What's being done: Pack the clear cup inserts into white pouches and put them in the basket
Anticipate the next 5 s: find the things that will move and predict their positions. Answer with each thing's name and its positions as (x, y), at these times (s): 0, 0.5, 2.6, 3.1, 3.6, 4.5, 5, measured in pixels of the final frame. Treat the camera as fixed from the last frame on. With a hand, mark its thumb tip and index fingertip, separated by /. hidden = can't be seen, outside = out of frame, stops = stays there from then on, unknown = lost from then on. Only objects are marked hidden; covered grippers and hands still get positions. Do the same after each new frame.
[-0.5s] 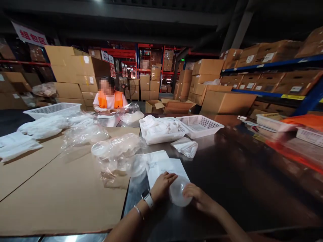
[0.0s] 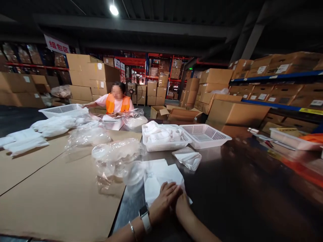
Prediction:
white pouch: (168, 183) (172, 180) (167, 200) (179, 201) (185, 227) (198, 227) (193, 228)
left hand: (172, 204)/(181, 187) (166, 194)/(162, 181) (153, 185)/(156, 176) (162, 203)/(179, 203) (171, 221)/(185, 229) (184, 210)/(176, 223) (180, 206)/(176, 220)

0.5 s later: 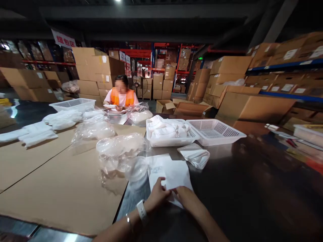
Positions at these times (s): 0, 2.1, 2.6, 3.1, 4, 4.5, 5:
white pouch: (177, 179) (171, 199) (184, 202) (190, 229) (205, 233) (199, 231) (199, 224)
left hand: (171, 193)/(166, 179) (157, 183)/(160, 173) (165, 202)/(184, 204) (175, 221)/(190, 232) (189, 213)/(180, 225) (185, 207)/(181, 221) (189, 217)/(198, 214)
right hand: (173, 192)/(171, 195) outside (201, 216)/(191, 210) outside outside (227, 241)/outside (218, 234)/(205, 212)

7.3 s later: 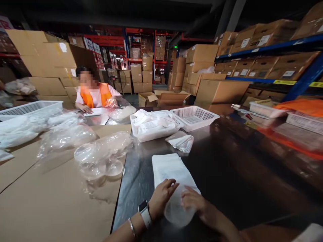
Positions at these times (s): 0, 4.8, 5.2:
white pouch: (178, 183) (174, 199) (174, 199)
left hand: (176, 196)/(182, 185) (150, 209)/(154, 229) (147, 200)/(156, 188)

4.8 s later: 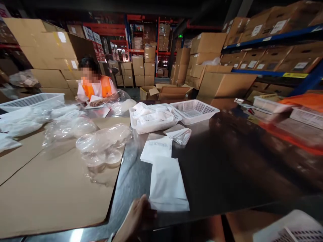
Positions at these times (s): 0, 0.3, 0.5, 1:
white pouch: (168, 184) (168, 184) (165, 185) (165, 198)
left hand: (145, 192)/(147, 209) (142, 185)/(150, 175) (154, 191)/(164, 186) (151, 211)/(154, 221)

